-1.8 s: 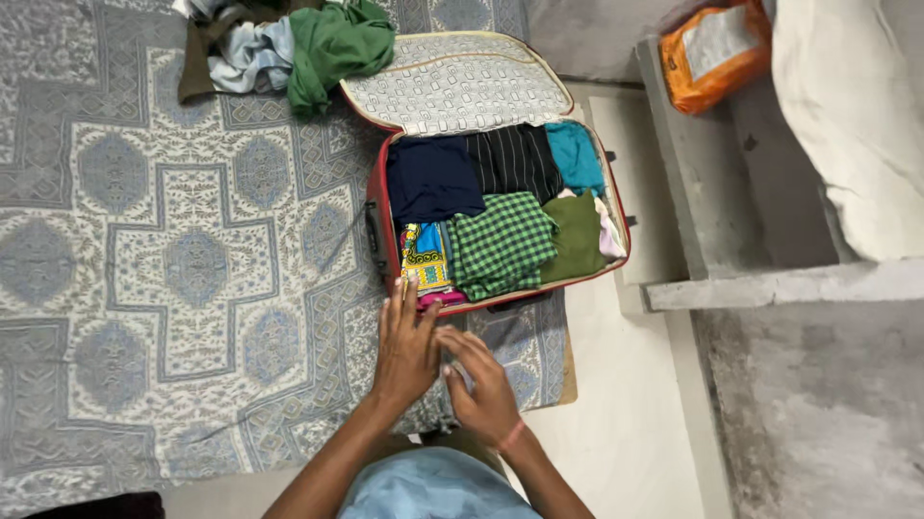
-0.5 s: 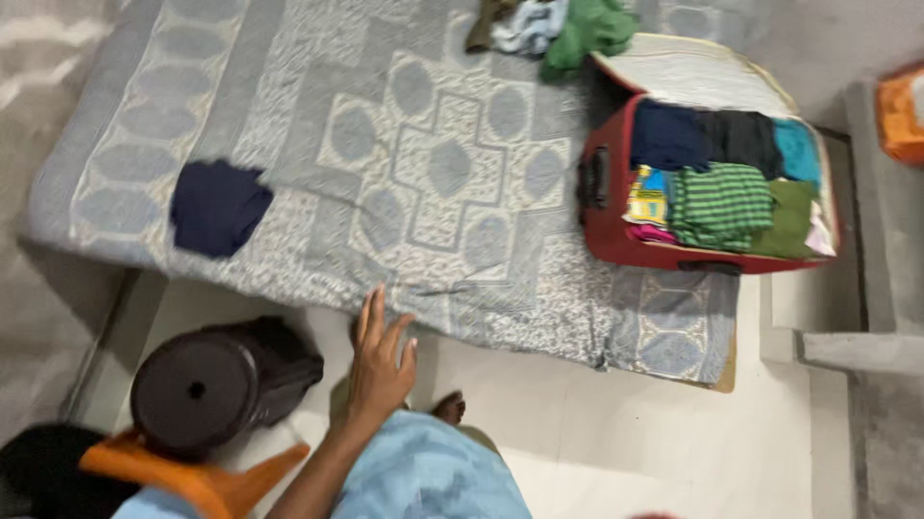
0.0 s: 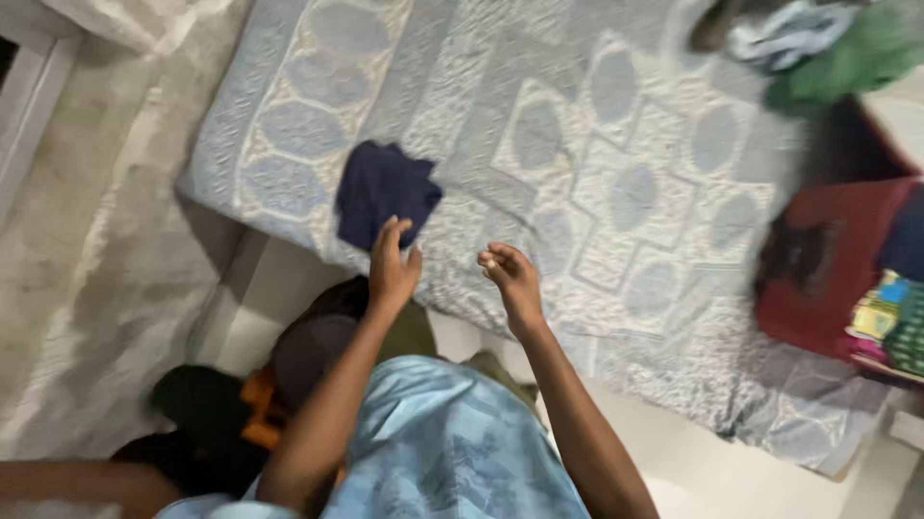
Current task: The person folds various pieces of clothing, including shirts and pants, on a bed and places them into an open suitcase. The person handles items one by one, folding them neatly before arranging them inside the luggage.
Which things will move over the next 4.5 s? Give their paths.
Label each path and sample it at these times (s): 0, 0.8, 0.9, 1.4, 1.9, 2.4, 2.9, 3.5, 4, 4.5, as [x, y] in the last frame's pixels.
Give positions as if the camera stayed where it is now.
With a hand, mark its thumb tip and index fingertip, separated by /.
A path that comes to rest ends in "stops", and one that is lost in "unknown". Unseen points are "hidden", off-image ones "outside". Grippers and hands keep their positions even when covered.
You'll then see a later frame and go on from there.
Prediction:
folded navy garment: [385, 195] [407, 228] [407, 232] [500, 294] [660, 481] outside outside outside outside outside
left hand: [416, 247]/[406, 224] [403, 250]/[389, 247] [403, 250]/[394, 246] [477, 303]/[484, 264] [611, 473]/[619, 431] outside outside outside outside outside
right hand: [489, 263]/[491, 248] [410, 251]/[418, 254] [416, 253]/[419, 254] [501, 331]/[505, 306] [615, 508]/[637, 480] outside outside outside outside outside

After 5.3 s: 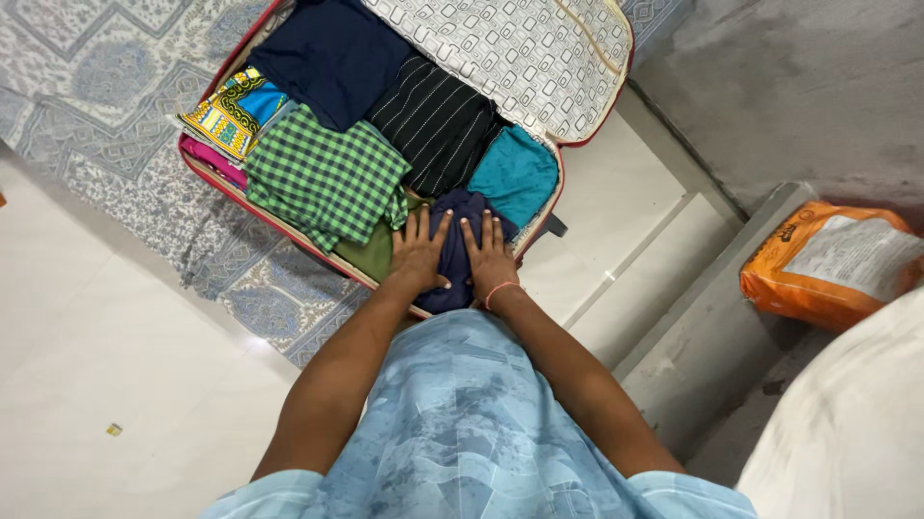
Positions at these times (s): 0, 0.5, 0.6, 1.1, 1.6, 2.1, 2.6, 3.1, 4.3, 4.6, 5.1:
left hand: [446, 288]/[448, 209] [412, 234]/[407, 160] [411, 239]/[399, 159] [419, 238]/[405, 159] [416, 245]/[403, 164] [420, 307]/[407, 261] [390, 394]/[379, 352] [277, 429]/[245, 395] outside outside outside
right hand: [469, 279]/[466, 217] [447, 281]/[449, 208] [442, 277]/[446, 202] [457, 249]/[442, 195] [452, 267]/[441, 202] [429, 300]/[420, 253] [402, 373]/[387, 343] [281, 414]/[251, 385] outside [22, 22]/outside outside

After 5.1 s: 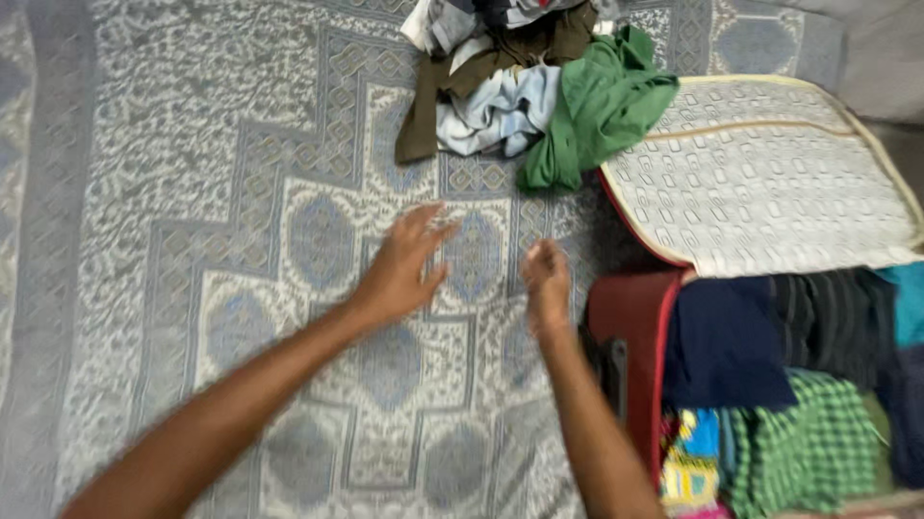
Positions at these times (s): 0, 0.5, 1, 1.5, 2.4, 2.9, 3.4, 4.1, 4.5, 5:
white shirt: [422, 23] [422, 23] [422, 23] [422, 23] [371, 343] outside outside outside outside outside
olive brown pants: [455, 79] [455, 79] [452, 93] outside stops
green garment: [599, 108] [614, 85] [549, 267] outside stops
grey shirt with red stripe: [491, 14] [515, 39] [465, 187] [432, 262] outside outside stops
light blue garment: [498, 111] [498, 111] [426, 342] [414, 397] stops
left hand: [446, 270]/[454, 223] [516, 62]/[503, 20] [412, 320]/[415, 258] [432, 298]/[415, 256] [386, 344]/[397, 321] outside/[415, 518] outside outside outside outside
right hand: [536, 251]/[537, 242] [539, 125]/[548, 128] [467, 345]/[475, 333] [517, 252]/[520, 221] [439, 466]/[454, 424] outside outside outside outside outside

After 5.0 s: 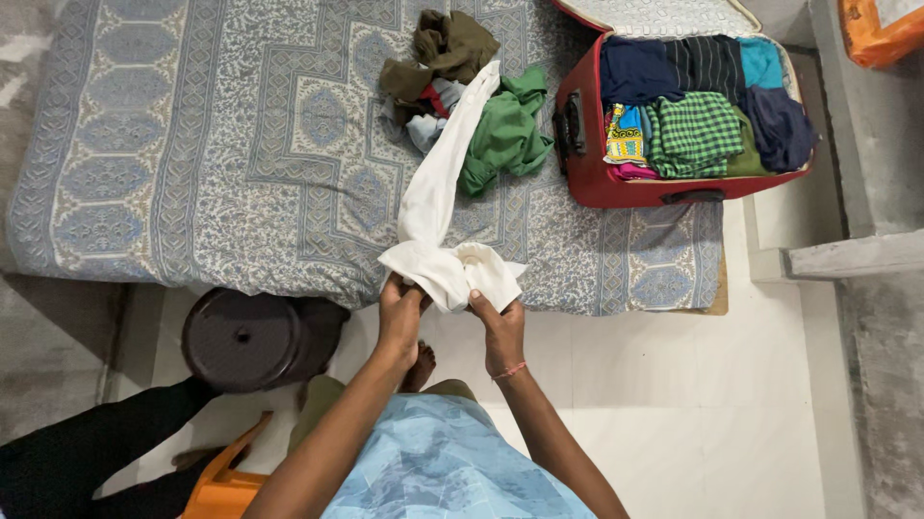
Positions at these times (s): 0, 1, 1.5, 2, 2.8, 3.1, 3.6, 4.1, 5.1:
white shirt: [440, 257] [428, 264] [425, 273] [422, 278] [373, 287] [369, 294] [368, 294] [380, 290] [408, 374]
left hand: [424, 281]/[421, 257] [418, 296]/[420, 280] [414, 305]/[414, 288] [405, 322]/[413, 301] [366, 325]/[371, 304] [360, 333]/[366, 317] [363, 337]/[366, 319] [364, 326]/[372, 311] [399, 403]/[406, 381]
right hand: [475, 293]/[475, 276] [461, 296]/[461, 280] [456, 305]/[458, 289] [446, 318]/[450, 301] [395, 341]/[406, 317] [400, 332]/[404, 313] [395, 334]/[401, 314] [395, 335]/[405, 316] [381, 477]/[402, 444]

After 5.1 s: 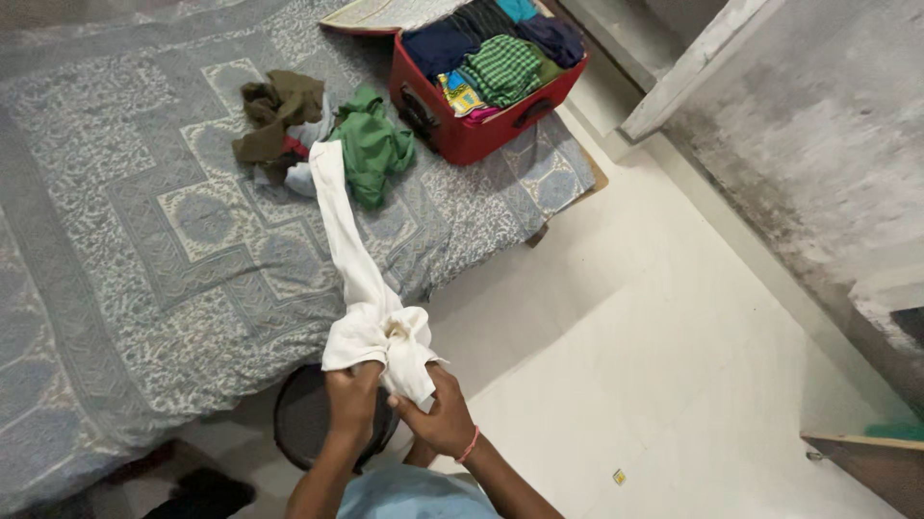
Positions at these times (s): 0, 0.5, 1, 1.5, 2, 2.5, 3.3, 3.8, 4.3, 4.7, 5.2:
white shirt: [375, 329] [449, 347] [461, 324] [556, 273] [594, 215] [538, 144] [490, 129] [440, 149] stops
olive brown pants: [277, 115] [277, 115] [277, 115] [277, 115] [277, 115] [277, 115] [277, 115] [277, 115] [315, 113] [413, 119] [465, 172]
left hand: [380, 351]/[375, 332] [481, 373]/[478, 356] [505, 349]/[497, 331] [630, 275]/[622, 248] [590, 167]/[589, 157] [610, 139]/[583, 122] [475, 100]/[472, 81] [326, 132]/[324, 118] [353, 152]/[346, 150] [439, 182]/[443, 176] [409, 153]/[407, 158]
right hand: [392, 400]/[395, 368] [499, 408]/[500, 392] [512, 391]/[509, 372] [589, 325]/[634, 276] [694, 196]/[684, 188] [612, 180]/[604, 145] [536, 135]/[541, 112] [439, 191]/[440, 169] [420, 186]/[423, 179] [456, 137]/[452, 132] [573, 120]/[544, 139]

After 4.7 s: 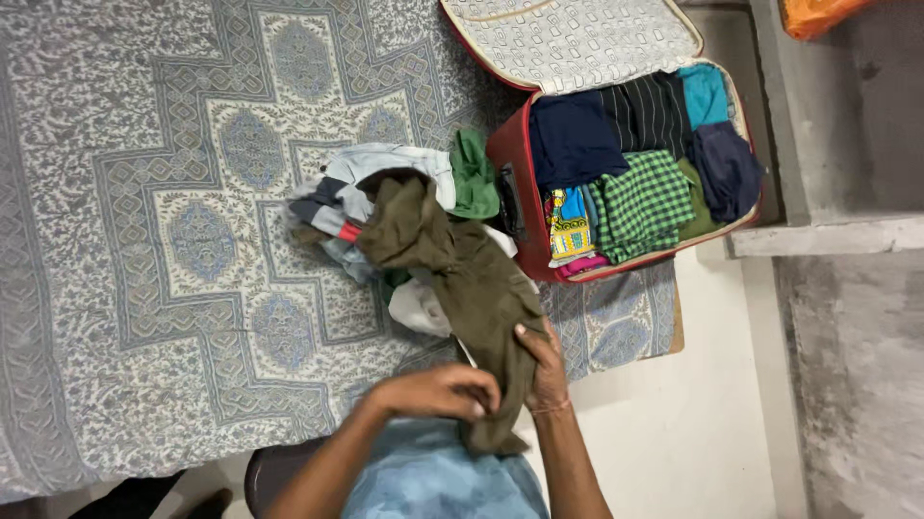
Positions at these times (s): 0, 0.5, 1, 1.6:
olive brown pants: [476, 296] [522, 406] outside outside
left hand: [478, 411]/[485, 407] [454, 294]/[449, 277] [646, 401]/[651, 391] outside/[826, 439]
right hand: [521, 328]/[518, 307] [691, 499]/[638, 477] outside outside

